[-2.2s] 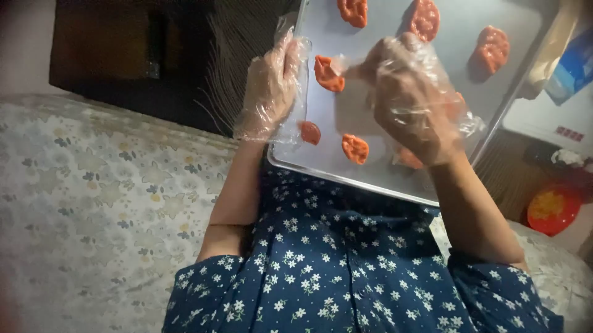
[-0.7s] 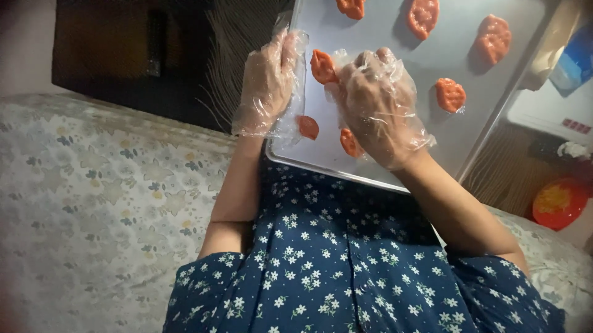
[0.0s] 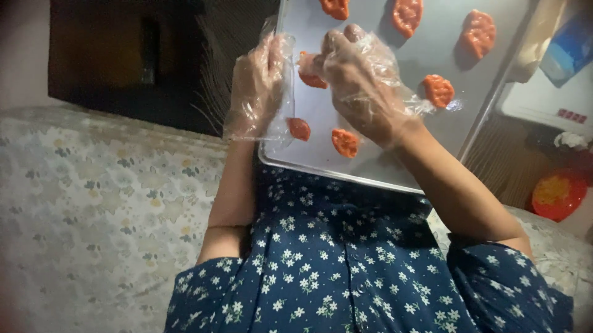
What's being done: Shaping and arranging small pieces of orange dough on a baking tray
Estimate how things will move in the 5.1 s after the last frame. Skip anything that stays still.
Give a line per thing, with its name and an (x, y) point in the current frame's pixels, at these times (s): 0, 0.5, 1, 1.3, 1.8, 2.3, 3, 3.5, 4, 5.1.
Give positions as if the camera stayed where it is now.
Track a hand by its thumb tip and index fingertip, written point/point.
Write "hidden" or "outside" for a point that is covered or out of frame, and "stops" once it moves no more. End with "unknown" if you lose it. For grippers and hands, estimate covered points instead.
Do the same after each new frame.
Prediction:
left hand: (276, 48)/(281, 46) (276, 47)/(284, 42) (278, 47)/(281, 40) (276, 58)/(281, 39) (272, 50)/(278, 38) (276, 47)/(283, 53) (274, 56)/(276, 37) (270, 65)/(277, 39) (268, 63)/(278, 36) (277, 49)/(280, 44)
right hand: (319, 65)/(326, 74) (353, 43)/(361, 63) (337, 79)/(345, 82) (350, 96)/(331, 95) (324, 84)/(332, 91) (324, 69)/(321, 59) (305, 55)/(312, 56) (339, 52)/(327, 65) (351, 61)/(343, 67) (343, 54)/(345, 70)

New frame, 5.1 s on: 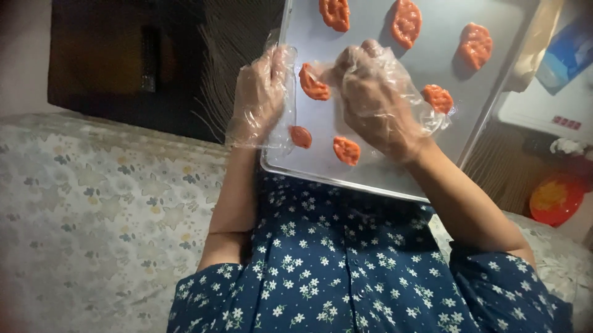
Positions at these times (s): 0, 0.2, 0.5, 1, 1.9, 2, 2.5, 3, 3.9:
metal baking tray: (393, 77) (395, 76) (395, 77) (392, 77) (393, 78) (393, 78) (392, 79) (374, 84) (378, 79)
left hand: (280, 56)/(283, 51) (273, 65)/(281, 43) (281, 54)/(284, 64) (272, 66)/(284, 47) (284, 56)/(284, 50) (278, 62)/(282, 46) (281, 49)/(284, 63) (275, 53)/(281, 67) (285, 46)/(286, 68)
right hand: (346, 63)/(349, 78) (344, 84)/(327, 88) (332, 70)/(327, 82) (346, 89)/(329, 102) (335, 84)/(338, 91) (324, 93)/(342, 94) (361, 85)/(345, 90) (386, 112)/(370, 117) (308, 99)/(318, 91)

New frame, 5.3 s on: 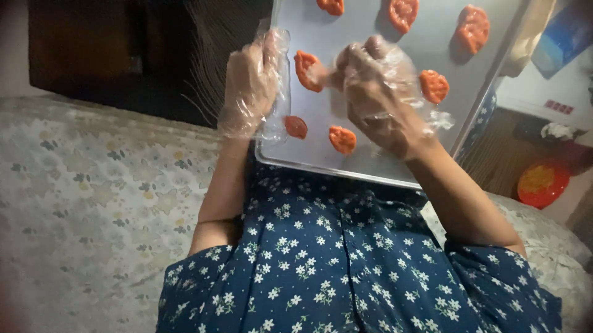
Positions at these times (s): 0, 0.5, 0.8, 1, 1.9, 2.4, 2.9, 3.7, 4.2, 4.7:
metal baking tray: (389, 65) (380, 68) (381, 68) (381, 69) (382, 70) (384, 66) (383, 69) stops
left hand: (266, 51)/(273, 41) (266, 99)/(254, 82) (267, 111)/(256, 100) (266, 109)/(261, 98) (264, 106)/(276, 107) (264, 109)/(271, 107) (264, 106)/(270, 120) (264, 107)/(273, 111) (264, 108)/(273, 113) (267, 114)/(267, 102)
right hand: (354, 68)/(342, 64) (358, 95)/(341, 103) (328, 127)/(309, 130) (332, 101)/(321, 112) (330, 102)/(287, 103) (322, 118)/(291, 127) (343, 111)/(328, 113) (326, 99)/(314, 113) (321, 141)/(288, 131) (329, 146)/(322, 151)

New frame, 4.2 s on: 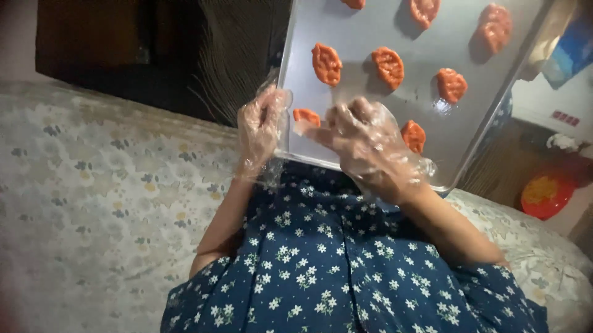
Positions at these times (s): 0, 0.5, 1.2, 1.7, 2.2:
left hand: (277, 94)/(286, 100) (280, 101)/(280, 89) (280, 100)/(279, 88) (280, 100)/(280, 89) (279, 100)/(276, 87)
right hand: (336, 129)/(304, 115) (344, 134)/(336, 140) (306, 126)/(323, 136) (327, 127)/(328, 139) (343, 115)/(327, 130)

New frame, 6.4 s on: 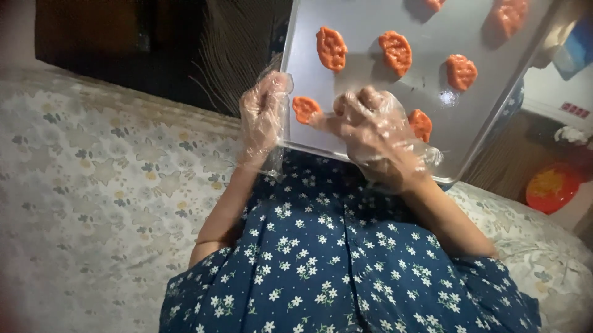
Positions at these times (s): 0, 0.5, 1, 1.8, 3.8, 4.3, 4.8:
left hand: (282, 81)/(284, 103) (281, 81)/(287, 101) (281, 82)/(282, 102) (284, 85)/(292, 91) (284, 88)/(292, 94) stops
right hand: (356, 101)/(337, 112) (344, 113)/(316, 114) (336, 118)/(304, 116) (312, 124)/(326, 134) (317, 120)/(313, 104) (296, 104)/(310, 106) (340, 111)/(336, 119)

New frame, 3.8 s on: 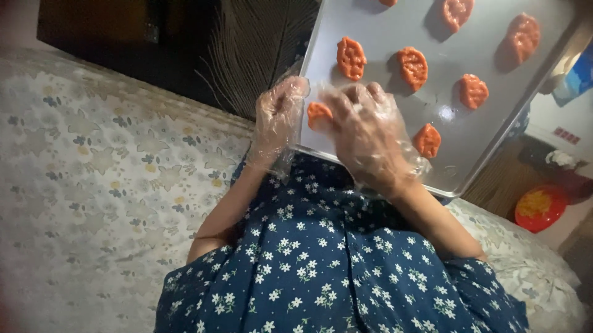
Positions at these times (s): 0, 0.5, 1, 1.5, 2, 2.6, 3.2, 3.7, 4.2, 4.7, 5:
right hand: (330, 127)/(326, 112) (310, 111)/(325, 114) (355, 121)/(350, 128) (370, 131)/(362, 146) (343, 131)/(340, 128) (331, 129)/(339, 140) (354, 123)/(331, 124) (342, 113)/(330, 117) (354, 116)/(347, 124) (358, 125)/(337, 133) (347, 139)/(329, 145)

